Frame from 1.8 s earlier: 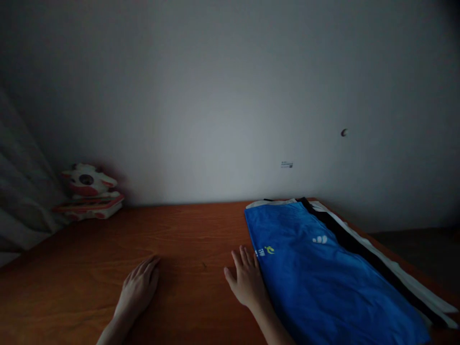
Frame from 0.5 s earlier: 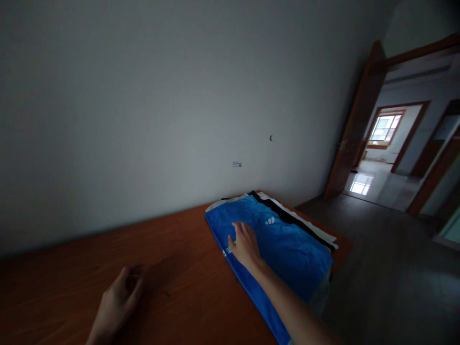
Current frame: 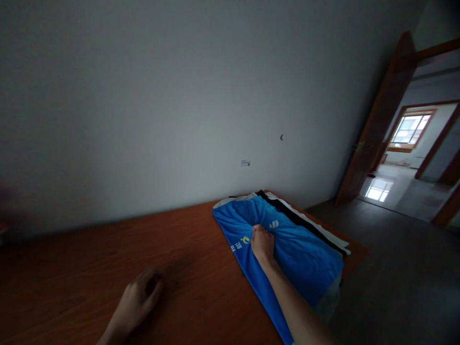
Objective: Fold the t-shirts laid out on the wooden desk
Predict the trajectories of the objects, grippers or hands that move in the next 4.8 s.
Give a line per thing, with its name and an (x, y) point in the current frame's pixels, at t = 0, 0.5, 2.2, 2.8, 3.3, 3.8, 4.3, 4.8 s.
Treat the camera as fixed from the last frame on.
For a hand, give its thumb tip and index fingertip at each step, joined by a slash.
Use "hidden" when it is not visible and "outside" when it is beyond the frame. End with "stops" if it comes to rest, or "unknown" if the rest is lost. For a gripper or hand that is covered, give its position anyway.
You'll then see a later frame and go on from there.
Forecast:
blue t-shirt with logos: (279, 251) (170, 287) outside outside stops
grey t-shirt: (331, 300) (331, 300) (331, 300) (331, 300) (258, 250) (203, 264) (190, 282) (173, 287)
left hand: (163, 278)/(165, 280) (168, 284)/(135, 251) outside (158, 272)/(158, 271) (170, 281)/(169, 260) (144, 280)/(148, 266) (142, 279)/(156, 265) (153, 268)/(157, 275)
right hand: (256, 228)/(252, 228) (161, 234)/(156, 243) (201, 240)/(203, 240) (243, 225)/(232, 227) (190, 235)/(191, 260) (207, 227)/(211, 235) (189, 251)/(189, 247) (196, 242)/(199, 238)

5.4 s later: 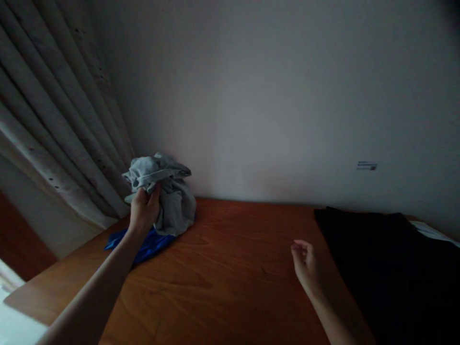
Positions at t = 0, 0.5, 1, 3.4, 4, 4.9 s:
grey t-shirt: (164, 192) (166, 233) stops
black t-shirt: (395, 278) (395, 278) (395, 278) (259, 278) (265, 285) (265, 275)
left hand: (159, 184)/(159, 192) (229, 240)/(230, 239) (261, 257)/(262, 258) (223, 228)/(226, 224) (262, 263)/(256, 254) (247, 257)/(250, 237)
right hand: (293, 245)/(296, 243) (364, 255)/(337, 249) (352, 244)/(332, 248) (310, 236)/(310, 236) (283, 245)/(292, 241) (299, 239)/(293, 244)

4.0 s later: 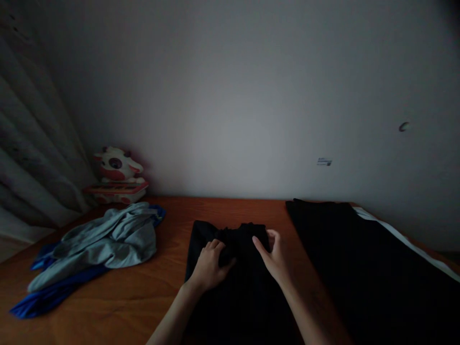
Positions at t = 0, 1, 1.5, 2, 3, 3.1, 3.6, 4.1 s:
black t-shirt: (237, 283) (237, 272) hidden hidden (171, 220) stops
black t-shirt: (370, 273) (370, 273) (370, 273) (370, 273) (370, 273) (370, 273) (449, 304) (433, 296)
left hand: (235, 261)/(230, 251) (220, 256)/(223, 235) unknown
right hand: (256, 239)/(264, 234) (270, 232)/(264, 237) (264, 236)/(262, 242) (258, 240)/(257, 248) (265, 234)/(267, 236) (295, 236)/(296, 234) (344, 256)/(341, 254) (347, 254)/(346, 262)

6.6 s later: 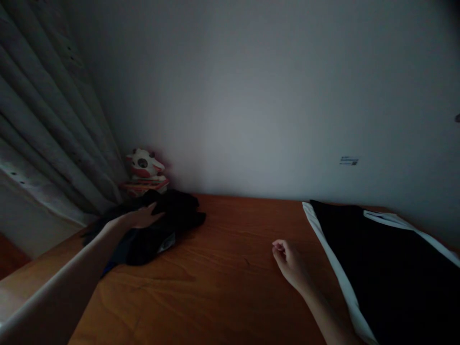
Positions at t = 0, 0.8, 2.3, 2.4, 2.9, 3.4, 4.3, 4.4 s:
black t-shirt with white sleeves: (385, 273) (385, 273) (364, 253) (306, 259) (290, 262) (286, 278) (247, 260) (250, 258)
right hand: (274, 247)/(273, 245) (326, 235)/(309, 234) (363, 225)/(340, 225) (359, 224)/(334, 227) (312, 233)/(306, 232) (272, 262)/(270, 242) (316, 236)/(317, 231) (311, 236)/(312, 231)

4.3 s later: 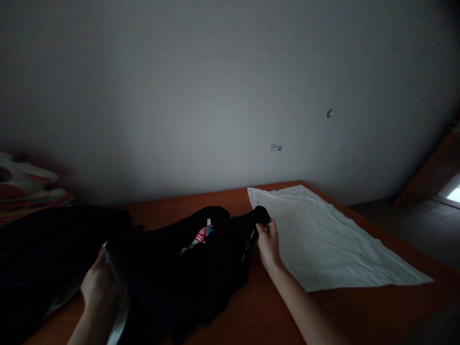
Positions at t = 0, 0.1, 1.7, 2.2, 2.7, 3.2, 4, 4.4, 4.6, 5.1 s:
black t-shirt with white sleeves: (187, 273) (190, 269) outside (21, 268) stops
white t-shirt with dark print: (327, 241) (327, 241) (327, 241) (327, 241) (322, 239) (261, 258) (234, 270) (213, 277) stops
right hand: (256, 219)/(257, 213) (252, 220)/(253, 215) (223, 244)/(224, 244) (229, 235)/(229, 235) (285, 225)/(289, 226) (228, 245)/(226, 242) (262, 227)/(269, 225) (213, 270)/(207, 257) (221, 254)/(219, 248) (230, 246)/(234, 244)

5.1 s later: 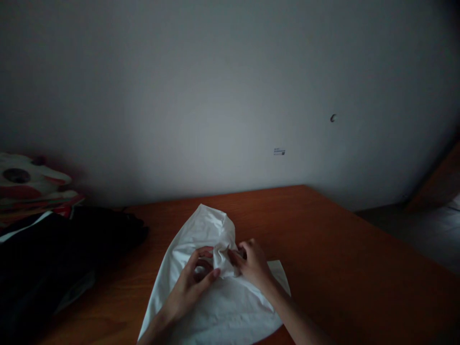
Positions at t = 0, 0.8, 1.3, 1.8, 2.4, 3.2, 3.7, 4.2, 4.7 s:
white t-shirt with dark print: (214, 280) (214, 279) (214, 279) (212, 268) (208, 280) outside outside (23, 245) (23, 245)
left hand: (218, 268)/(216, 255) (205, 261)/(205, 261) (200, 254)/(198, 260) unknown
right hand: (233, 249)/(237, 248) (216, 268)/(219, 253) (231, 244)/(232, 250) (273, 222)/(274, 223) (214, 277)/(210, 266) (223, 257)/(225, 255) (221, 257)/(224, 258) (225, 256)/(227, 236) (223, 252)/(225, 237)

